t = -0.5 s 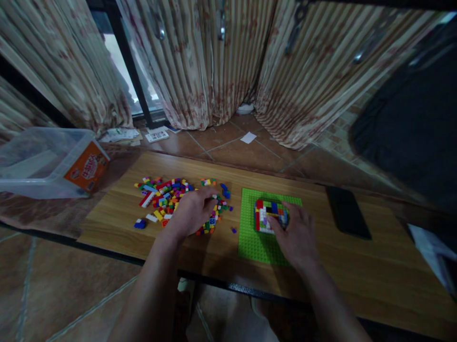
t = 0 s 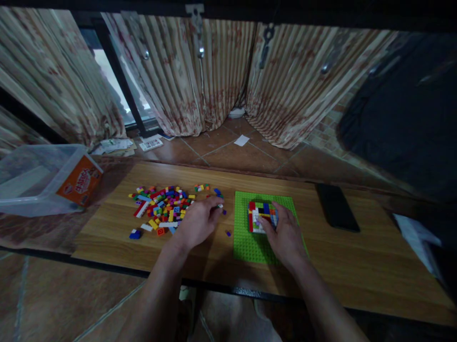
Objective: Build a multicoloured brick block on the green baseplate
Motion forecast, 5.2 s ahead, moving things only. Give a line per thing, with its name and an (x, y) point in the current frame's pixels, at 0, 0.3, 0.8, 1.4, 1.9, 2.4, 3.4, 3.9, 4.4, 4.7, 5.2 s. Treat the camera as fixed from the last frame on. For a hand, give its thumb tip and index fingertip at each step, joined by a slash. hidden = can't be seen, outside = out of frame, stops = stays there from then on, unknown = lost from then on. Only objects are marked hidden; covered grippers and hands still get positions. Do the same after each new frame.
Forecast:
small white brick: (221, 205) (241, 215) (257, 219) (260, 216) (275, 213) (272, 215) (262, 222) stops
left hand: (220, 209)/(225, 206) (240, 220)/(246, 212) (258, 223)/(261, 208) (252, 221)/(258, 219) (244, 220)/(250, 221) (244, 220)/(249, 219) (239, 217)/(243, 219) (233, 212)/(235, 215) (234, 213)/(236, 216) (234, 214)/(236, 217) (235, 215)/(239, 215)
right hand: (263, 216)/(272, 202) (289, 206)/(282, 203) (263, 224)/(253, 216) (267, 216)/(264, 215) (275, 213)/(277, 214) (280, 211)/(275, 209) (265, 224)/(264, 223) (268, 222)/(266, 223) (266, 224)/(264, 225) (265, 221)/(266, 221) (266, 220)/(267, 217)

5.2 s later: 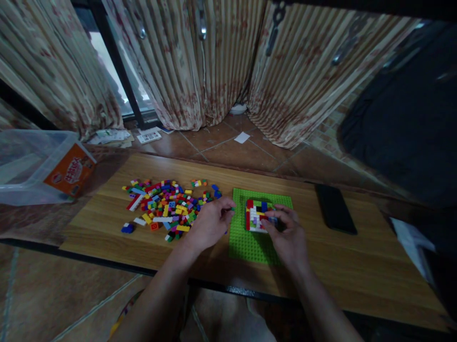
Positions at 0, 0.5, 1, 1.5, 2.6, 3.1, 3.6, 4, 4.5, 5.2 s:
small white brick: hidden hidden hidden hidden (207, 224) (233, 223) (262, 225) stops
left hand: (232, 213)/(237, 213) (235, 218)/(238, 217) (193, 189)/(194, 188) (188, 194)/(193, 192) (190, 195)/(195, 192) (192, 196)/(198, 195) (207, 202)/(212, 201) stops
right hand: (264, 219)/(265, 216) (269, 216)/(267, 214) (220, 233)/(213, 232) (208, 219)/(202, 216) (209, 226)/(207, 227) (238, 224)/(232, 226) (264, 227)/(261, 227) (263, 226)/(261, 227) (266, 223)/(267, 224) (263, 221)/(271, 223)

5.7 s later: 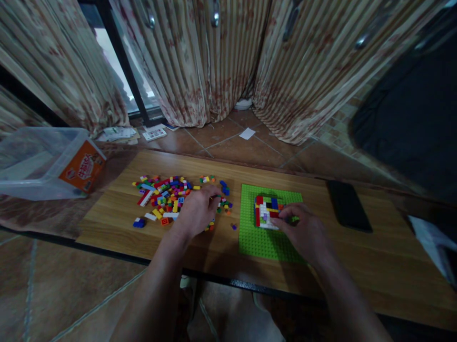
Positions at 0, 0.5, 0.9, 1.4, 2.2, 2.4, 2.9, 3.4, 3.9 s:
small light blue brick: hidden hidden hidden hidden hidden hidden hidden (219, 212) (237, 207)
left hand: (218, 199)/(223, 199) (219, 200)/(225, 201) (217, 200)/(225, 201) (209, 201)/(218, 201) (207, 205)/(219, 209) (207, 205)/(218, 207) (209, 204)/(218, 207) (212, 202)/(219, 202) (240, 214)/(246, 207)
right hand: (273, 216)/(280, 221) (273, 217)/(278, 220) (272, 218)/(278, 220) (274, 213)/(276, 215) (216, 223)/(207, 218) (215, 223)/(210, 220) (215, 221)/(212, 225) (221, 216)/(216, 212) (243, 207)/(240, 209)

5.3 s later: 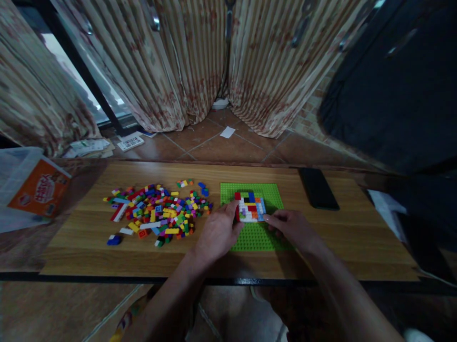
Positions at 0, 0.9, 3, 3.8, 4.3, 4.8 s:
pile of loose multicoloured bricks: (159, 212) (159, 212) (159, 212) (166, 215) (167, 222) (167, 220)
small light blue brick: (263, 218) (271, 209) hidden hidden hidden hidden
left hand: (240, 223)/(241, 203) (255, 225)/(249, 203) (217, 197)/(219, 188) (127, 190)/(135, 184) (151, 189)/(161, 186) (145, 185)/(155, 186)
right hand: (262, 215)/(269, 228) (278, 192)/(271, 200) (226, 190)/(231, 178) (186, 190)/(191, 177) (161, 192)/(157, 190) (170, 186)/(166, 185)

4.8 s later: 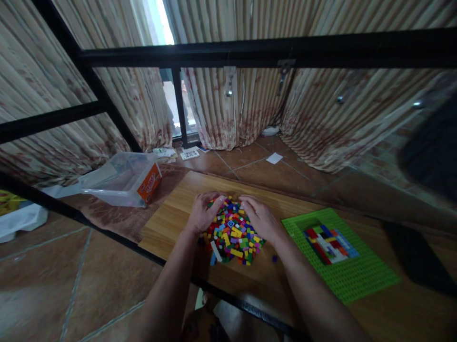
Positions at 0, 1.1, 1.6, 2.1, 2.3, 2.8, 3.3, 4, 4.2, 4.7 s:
left hand: (224, 198)/(227, 199) (223, 259)/(216, 248) (324, 238)/(315, 221) (317, 258)/(323, 230) (309, 255)/(312, 227) (307, 247)/(306, 224) (315, 248)/(313, 231) (314, 250)/(311, 233) stops
right hand: (244, 203)/(237, 201) (288, 255)/(281, 257) (381, 251)/(371, 251) (363, 234)/(354, 237) (356, 235)/(349, 238) (359, 249)/(352, 247) (344, 252)/(343, 253) (345, 249)/(344, 250) (342, 248)/(342, 251) (341, 247)/(340, 252)

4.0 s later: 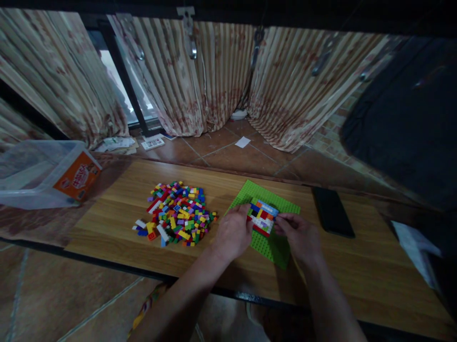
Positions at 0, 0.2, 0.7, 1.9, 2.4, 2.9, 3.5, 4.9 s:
left hand: (251, 222)/(251, 207) (251, 222)/(251, 207) (250, 223)/(252, 207) (196, 182)/(195, 180) (199, 184)/(197, 182) (209, 186)/(207, 184) (209, 187)/(209, 184) (206, 185)/(204, 183)
right hand: (275, 216)/(277, 217) (273, 216)/(276, 218) (272, 215)/(274, 220) (211, 234)/(207, 232) (219, 229)/(214, 232) (275, 225)/(276, 225) (271, 222)/(276, 221) (291, 209)/(291, 219)

